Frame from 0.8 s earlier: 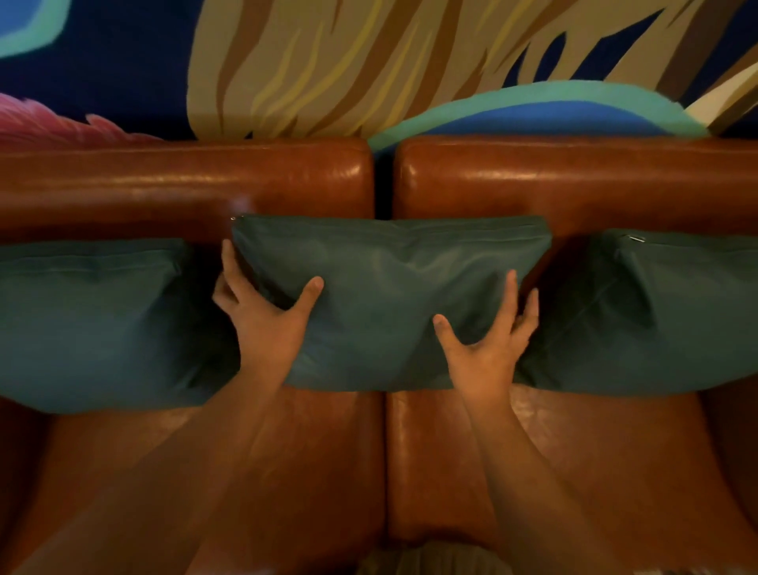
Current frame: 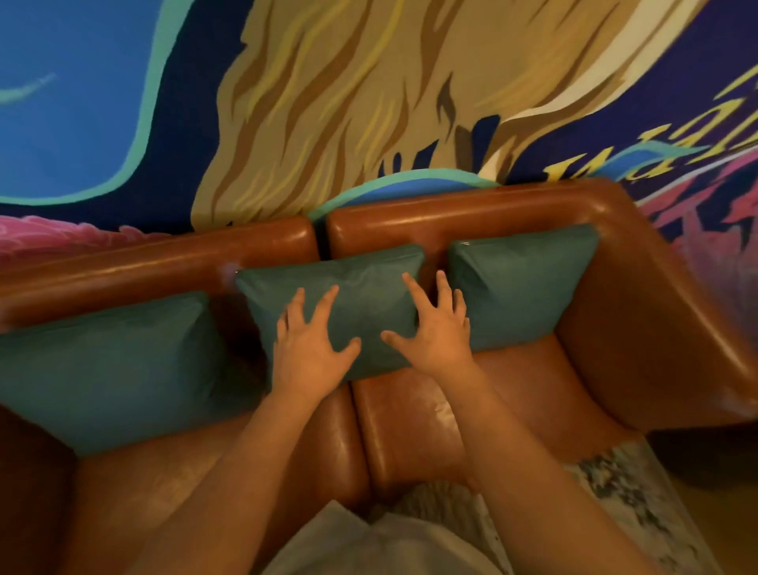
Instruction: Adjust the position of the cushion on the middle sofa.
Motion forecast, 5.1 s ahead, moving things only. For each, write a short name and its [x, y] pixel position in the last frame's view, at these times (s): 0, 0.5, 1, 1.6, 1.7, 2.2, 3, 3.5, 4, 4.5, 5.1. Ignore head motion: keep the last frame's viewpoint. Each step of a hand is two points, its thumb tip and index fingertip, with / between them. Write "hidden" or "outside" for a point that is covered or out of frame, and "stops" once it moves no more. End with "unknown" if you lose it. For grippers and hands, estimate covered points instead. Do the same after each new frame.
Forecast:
teal cushion: [519, 288] [519, 288] [519, 288] [519, 288] [519, 288] [519, 288] [514, 282] [500, 288] [495, 290] [491, 293] [504, 284]
left hand: [360, 339]/[332, 284] [498, 363]/[465, 294] [695, 404]/[665, 325] [627, 325]/[598, 263] [612, 311]/[584, 252] [539, 298]/[526, 237] [514, 282]/[457, 247] [502, 281]/[442, 274] [501, 290]/[459, 287] [505, 300]/[453, 304] [513, 299]/[466, 277]
right hand: [380, 332]/[407, 271] [509, 372]/[548, 302] [708, 410]/[747, 334] [663, 325]/[688, 265] [645, 316]/[668, 261] [572, 290]/[589, 239] [560, 273]/[591, 255] [552, 282]/[575, 270] [546, 288]/[560, 272] [540, 295]/[552, 281] [543, 296]/[574, 268]

